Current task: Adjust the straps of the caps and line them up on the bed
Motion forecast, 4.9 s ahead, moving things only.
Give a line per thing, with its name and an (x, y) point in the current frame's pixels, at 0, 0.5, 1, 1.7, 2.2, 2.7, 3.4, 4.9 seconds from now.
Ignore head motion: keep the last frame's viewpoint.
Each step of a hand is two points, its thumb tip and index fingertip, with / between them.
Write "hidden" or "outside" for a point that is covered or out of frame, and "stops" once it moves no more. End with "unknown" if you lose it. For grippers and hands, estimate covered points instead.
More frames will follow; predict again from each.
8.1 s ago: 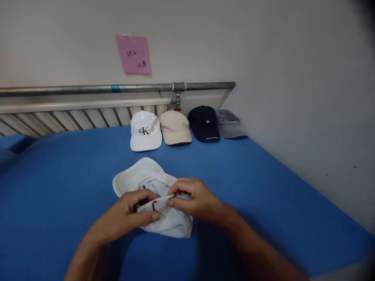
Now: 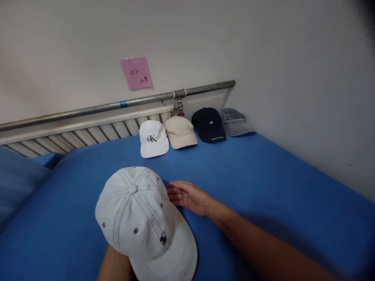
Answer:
pale cap with navy polo logo: hidden (142, 219) (156, 189) (172, 166) (167, 166) (123, 160) (117, 146) (123, 143)
right hand: (172, 183)/(169, 186) (175, 205)/(166, 198) (181, 185)/(175, 177) (188, 171)/(187, 164) (185, 171)/(183, 164) (158, 194)/(156, 190) (146, 199)/(138, 199) (145, 201)/(137, 203)

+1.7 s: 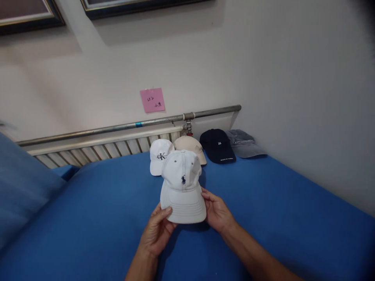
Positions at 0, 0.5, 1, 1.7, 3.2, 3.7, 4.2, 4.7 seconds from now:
pale cap with navy polo logo: (183, 187) (178, 186) (137, 177) (130, 163) (135, 160) stops
left hand: (172, 207)/(170, 189) (170, 206)/(166, 187) (129, 200)/(123, 185) (126, 178)/(122, 168) (127, 170)/(124, 170) (139, 178)/(135, 168) (139, 177)/(139, 167) (136, 178)/(136, 168)
right hand: (199, 194)/(197, 185) (196, 193)/(193, 185) (168, 216)/(166, 212) (154, 221)/(147, 220) (154, 223)/(146, 224) stops

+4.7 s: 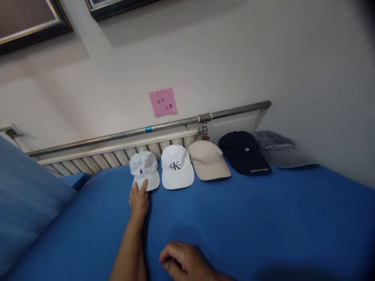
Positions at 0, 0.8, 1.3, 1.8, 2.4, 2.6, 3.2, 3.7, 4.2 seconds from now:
left hand: (146, 192)/(146, 180) (149, 194)/(147, 182) (161, 219)/(159, 207) (164, 248)/(163, 233) (149, 248)/(150, 236) (166, 224)/(165, 215) (180, 213)/(171, 200) (173, 216)/(151, 194) (187, 221)/(161, 195)
right hand: (167, 265)/(158, 266) (169, 263)/(157, 266) (177, 266)/(168, 272) (245, 260)/(239, 267) (330, 236)/(317, 238) (276, 212)/(266, 212) (240, 207)/(236, 185) (268, 205)/(272, 174) (263, 208)/(267, 178)

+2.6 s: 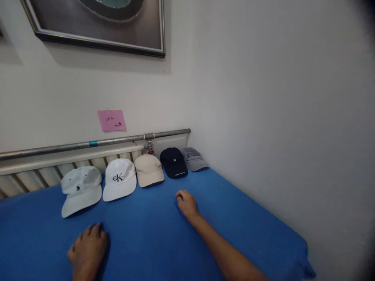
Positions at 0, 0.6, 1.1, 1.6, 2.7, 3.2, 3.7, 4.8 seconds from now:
gray washed denim cap: (195, 160) (195, 160) (195, 160) (195, 160) (195, 160) hidden hidden (132, 251)
left hand: (101, 228)/(101, 224) (116, 215)/(110, 207) (106, 215)/(86, 201) (116, 213)/(95, 198) unknown
right hand: (180, 196)/(176, 198) (163, 199)/(163, 184) (170, 190)/(173, 172) (165, 192)/(168, 174) (201, 171)/(202, 171) unknown

